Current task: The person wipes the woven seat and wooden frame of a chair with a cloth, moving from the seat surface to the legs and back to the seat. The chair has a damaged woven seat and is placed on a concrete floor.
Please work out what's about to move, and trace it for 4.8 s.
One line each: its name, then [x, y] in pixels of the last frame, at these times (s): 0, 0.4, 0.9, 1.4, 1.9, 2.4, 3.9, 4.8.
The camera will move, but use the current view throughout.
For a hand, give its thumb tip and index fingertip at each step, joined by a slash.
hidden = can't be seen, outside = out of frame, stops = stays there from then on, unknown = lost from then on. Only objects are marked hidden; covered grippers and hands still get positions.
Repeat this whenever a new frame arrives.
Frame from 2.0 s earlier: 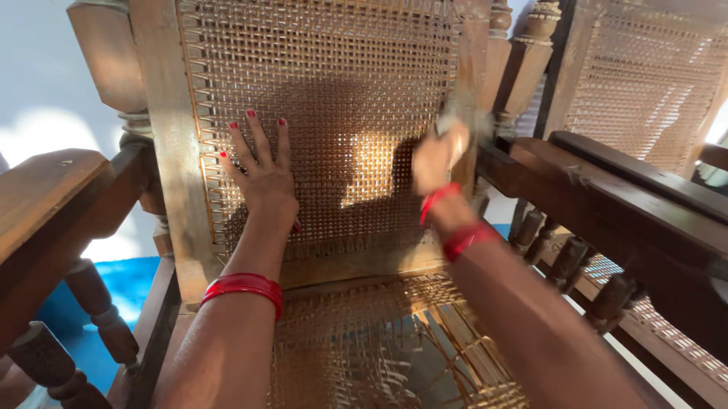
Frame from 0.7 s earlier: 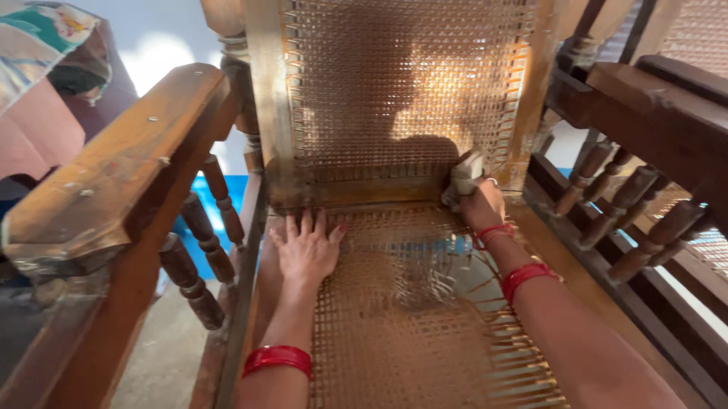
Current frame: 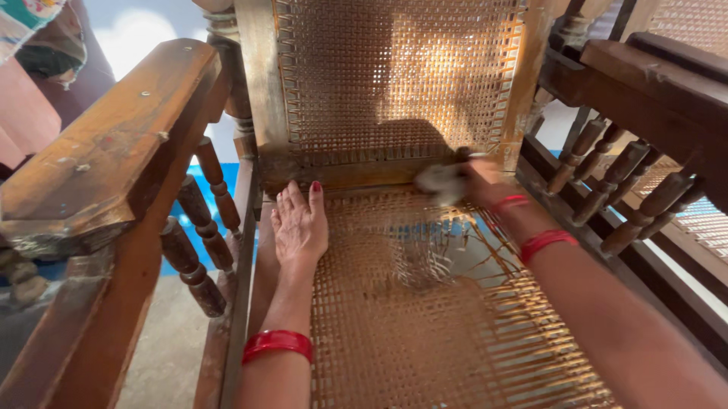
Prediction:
grey-beige cleaning cloth: [444, 182] [322, 192] [459, 180] [319, 198] [474, 184] [530, 244] [589, 310] [594, 299]
left hand: [317, 187]/[288, 182] [315, 187]/[286, 182] [327, 193]/[302, 188] [326, 190]/[293, 187] [358, 220]/[336, 194] [367, 236]/[347, 206] [393, 269]/[368, 233] [390, 265]/[365, 229]
right hand: [461, 185]/[456, 175] [345, 204]/[342, 195] [483, 187]/[469, 173] [324, 208]/[312, 194] [507, 198]/[491, 178] [553, 263]/[541, 235] [602, 318]/[595, 277] [613, 305]/[599, 279]

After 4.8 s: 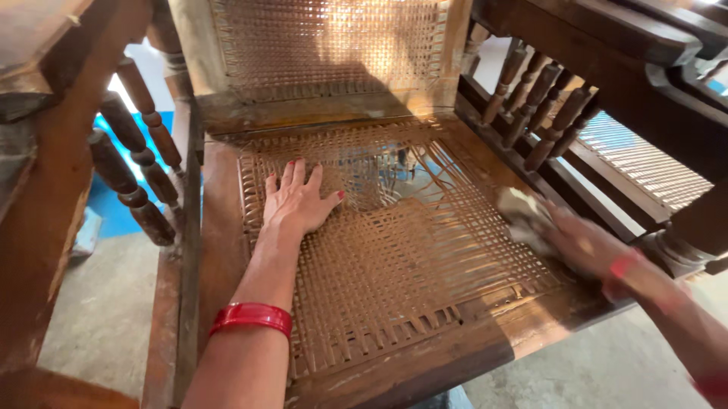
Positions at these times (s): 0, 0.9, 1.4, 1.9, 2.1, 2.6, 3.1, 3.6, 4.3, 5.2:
grey-beige cleaning cloth: [523, 218] [496, 187] [456, 152] [500, 198] [516, 218] [451, 144] [519, 216] [463, 148] [454, 147] [464, 159]
right hand: [537, 221]/[528, 201] [514, 194]/[504, 188] [463, 143]/[464, 130] [521, 206]/[502, 194] [528, 214]/[525, 189] [458, 139]/[462, 142] [524, 207]/[516, 195] [471, 141]/[468, 132] [465, 133]/[463, 127] [473, 151]/[478, 135]

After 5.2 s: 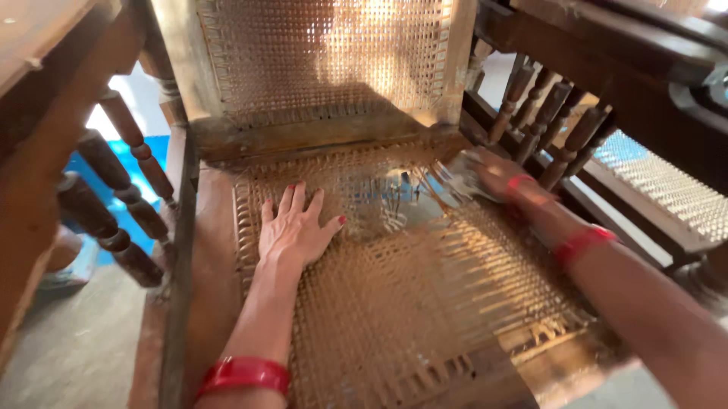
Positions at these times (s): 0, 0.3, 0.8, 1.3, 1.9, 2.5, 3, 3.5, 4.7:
grey-beige cleaning cloth: [463, 173] [454, 158] [373, 257] [456, 228] [271, 161] hidden hidden hidden hidden
left hand: [342, 219]/[318, 188] [341, 216]/[317, 184] [342, 197]/[314, 187] [292, 214]/[268, 194] [262, 175]/[241, 178] [291, 171]/[248, 180] [306, 178]/[268, 189] [307, 181]/[269, 194] [317, 185]/[279, 193]
right hand: [472, 164]/[476, 146] [464, 149]/[461, 139] [382, 284]/[379, 244] [460, 237]/[440, 210] [282, 174]/[272, 142] [269, 223]/[241, 192] [277, 231]/[254, 222] [265, 266]/[235, 252] [263, 289]/[229, 278]

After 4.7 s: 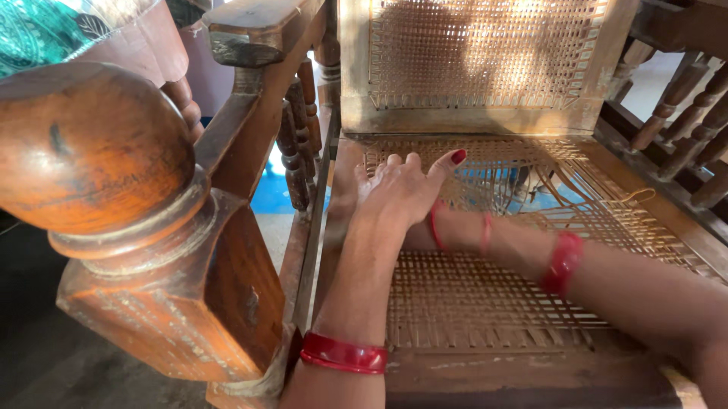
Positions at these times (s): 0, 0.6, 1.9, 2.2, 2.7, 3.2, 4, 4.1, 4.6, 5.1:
grey-beige cleaning cloth: hidden hidden hidden [395, 277] [395, 280] [393, 289] [412, 246] [446, 229] [431, 241] [483, 216]
left hand: [457, 151]/[413, 164] [457, 156]/[408, 167] [448, 159]/[407, 169] [446, 158]/[408, 171] [433, 166]/[400, 179] [420, 166]/[398, 187] [429, 179]/[404, 185] [438, 190]/[403, 181] [434, 214]/[407, 179] [435, 209]/[406, 178]
right hand: [385, 239]/[360, 223] [389, 219]/[369, 201] [381, 227]/[368, 214] [411, 291]/[377, 265] [415, 283]/[384, 257] [425, 281]/[388, 264] [458, 257]/[419, 224] [497, 258]/[459, 230] [472, 253]/[439, 229] [501, 231]/[493, 213]

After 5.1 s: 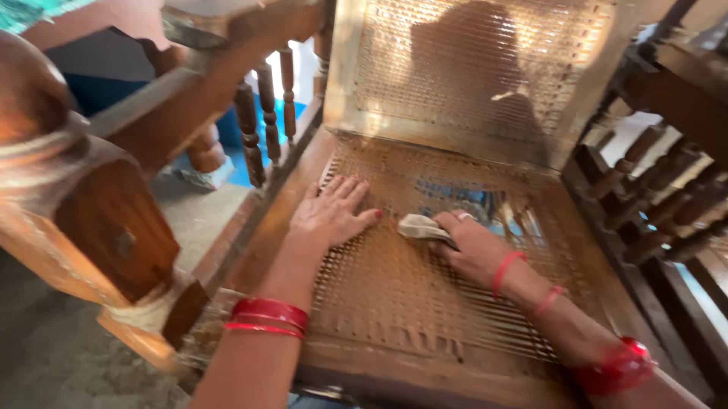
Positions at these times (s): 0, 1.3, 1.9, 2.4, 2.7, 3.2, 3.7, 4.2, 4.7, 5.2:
grey-beige cleaning cloth: [422, 228] [454, 222] [525, 227] [642, 335] [664, 387] outside outside outside outside outside
left hand: [379, 212]/[364, 179] [384, 215]/[392, 194] [458, 244]/[422, 214] [643, 321]/[604, 316] [649, 340]/[605, 323] outside outside outside outside outside
right hand: [433, 245]/[432, 227] [461, 240]/[475, 234] [537, 216]/[557, 212] [677, 388]/[722, 351] outside outside outside outside outside outside

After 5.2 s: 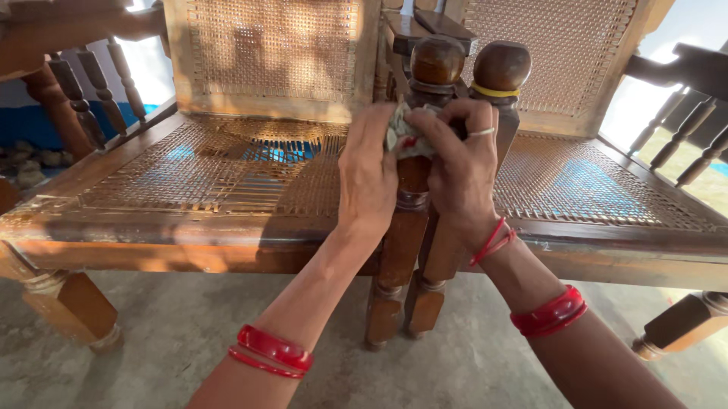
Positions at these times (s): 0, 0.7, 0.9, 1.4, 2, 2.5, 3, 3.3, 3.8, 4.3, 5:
grey-beige cleaning cloth: [409, 131] [409, 196] [423, 215] [389, 200] [398, 210] [391, 264] [397, 299] [398, 278] [396, 295] [395, 300] [388, 304]
left hand: [385, 155]/[393, 115] [378, 204]/[393, 183] [398, 217]/[405, 208] [361, 222]/[370, 189] [394, 231]/[400, 219] [391, 290]/[394, 290] [381, 309]/[391, 296] [375, 283]/[382, 272] [397, 300]/[376, 276] [389, 292]/[381, 273] [367, 293]/[371, 286]
right hand: [440, 166]/[421, 132] [428, 213]/[418, 195] [441, 230]/[427, 215] [387, 235]/[377, 222] [423, 251]/[412, 230] [411, 302]/[402, 293] [412, 318]/[396, 304] [415, 294]/[401, 279] [405, 312]/[414, 277] [399, 323]/[412, 278] [390, 324]/[409, 282]

